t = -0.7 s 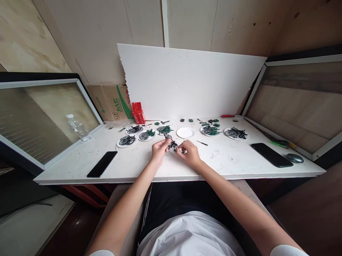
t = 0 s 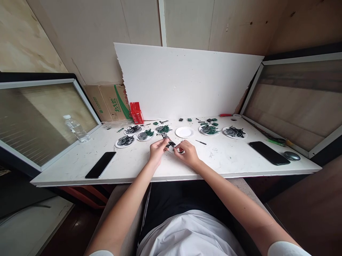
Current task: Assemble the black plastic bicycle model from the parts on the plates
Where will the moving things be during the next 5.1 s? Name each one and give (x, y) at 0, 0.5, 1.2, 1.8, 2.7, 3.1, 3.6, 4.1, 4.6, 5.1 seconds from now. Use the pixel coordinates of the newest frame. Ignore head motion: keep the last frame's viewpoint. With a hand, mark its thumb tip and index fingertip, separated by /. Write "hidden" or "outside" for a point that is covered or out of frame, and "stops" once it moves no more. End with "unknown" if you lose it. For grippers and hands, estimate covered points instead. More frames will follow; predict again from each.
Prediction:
thin black-tipped rod part: hidden hidden (177, 151) (177, 139) (178, 144) (177, 145) (178, 145) stops
right hand: (175, 148)/(177, 152) (174, 148)/(176, 151) (177, 152)/(178, 151) (182, 139)/(182, 144) (177, 143)/(173, 144) (177, 144)/(173, 146) (176, 145)/(175, 145) (176, 143)/(177, 146) (176, 143)/(176, 144) (175, 143)/(174, 144)

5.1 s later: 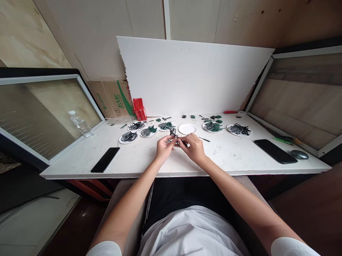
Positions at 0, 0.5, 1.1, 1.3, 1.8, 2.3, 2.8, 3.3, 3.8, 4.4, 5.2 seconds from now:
left hand: (178, 138)/(175, 137) (176, 137)/(174, 137) (176, 137)/(175, 139) (176, 137)/(176, 137) (177, 137)/(177, 137) (177, 139)/(177, 137) (177, 139)/(178, 138) (178, 138)/(180, 141) (178, 141)/(177, 139) (176, 138)/(177, 139) (169, 138)/(171, 138)
right hand: (178, 140)/(178, 141) (174, 145)/(174, 137) (177, 144)/(174, 137) (177, 143)/(175, 137) (179, 141)/(179, 141) (179, 141)/(180, 142) (179, 142)/(177, 139) (178, 145)/(175, 137) (176, 146)/(173, 138) (175, 148)/(174, 139) (203, 139)/(205, 139)

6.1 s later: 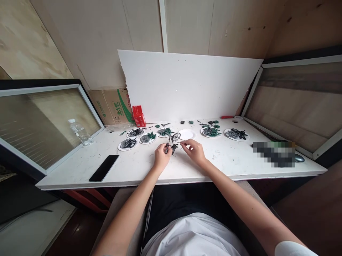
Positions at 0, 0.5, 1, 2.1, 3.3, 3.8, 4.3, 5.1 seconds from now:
right hand: (182, 145)/(180, 144) (179, 149)/(176, 150) stops

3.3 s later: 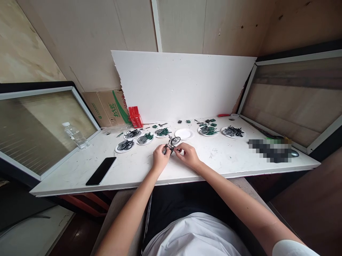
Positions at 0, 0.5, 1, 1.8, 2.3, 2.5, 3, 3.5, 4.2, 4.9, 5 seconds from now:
right hand: (176, 150)/(174, 151) (176, 150)/(174, 151) (176, 150)/(174, 150) (177, 149)/(173, 150) (176, 149)/(172, 148) (175, 149)/(172, 148) (175, 149)/(177, 154) (177, 149)/(178, 149) (177, 147)/(181, 153) (176, 149)/(179, 150) (176, 148)/(179, 150)

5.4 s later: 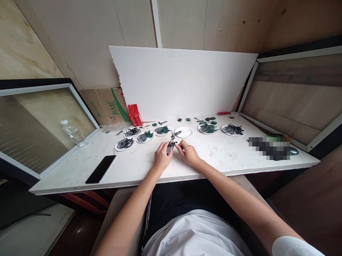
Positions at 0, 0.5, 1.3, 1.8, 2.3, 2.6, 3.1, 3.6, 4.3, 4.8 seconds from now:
black plastic bicycle model: (172, 142) (172, 142) (172, 142) (172, 142) (172, 142) (172, 142) (172, 142) (169, 141) (158, 143) (157, 142)
small black screwdriver: (179, 146) (179, 146) (179, 146) (179, 147) (179, 146) (179, 147) (178, 147) (181, 139) (194, 141) (193, 142)
left hand: (170, 148)/(172, 143) (170, 148)/(172, 144) (169, 148)/(170, 144) (169, 148)/(170, 144) (170, 148)/(171, 144) (170, 148)/(171, 144) (170, 148)/(171, 144) (167, 145)/(166, 142) (154, 138)/(153, 142) (153, 139)/(152, 142)
right hand: (177, 146)/(179, 149) (176, 148)/(175, 149) (176, 147)/(176, 149) (176, 147)/(176, 149) (176, 147)/(176, 148) (175, 148)/(178, 154) (175, 147)/(178, 154) (181, 138)/(180, 146) (191, 141)/(192, 143) (192, 143)/(192, 144)

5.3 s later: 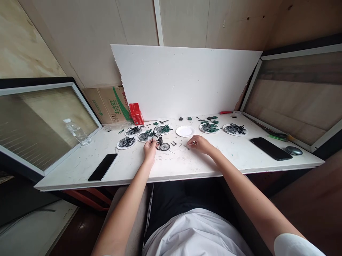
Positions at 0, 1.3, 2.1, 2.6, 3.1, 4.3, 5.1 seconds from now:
black plastic bicycle model: (159, 141) (163, 139) (166, 140) (169, 140) (168, 140) (171, 141) (173, 143)
left hand: (157, 138)/(155, 141) (161, 142)/(160, 141) (161, 142)/(160, 141) (164, 142)/(162, 141) (163, 141)/(162, 140) (166, 142)/(165, 141) (169, 142)/(168, 141)
right hand: (190, 146)/(188, 146) (178, 154)/(175, 157) (179, 152)/(177, 155) (177, 154)/(176, 158) (178, 153)/(176, 155) (180, 145)/(180, 148) (177, 149)/(178, 151)

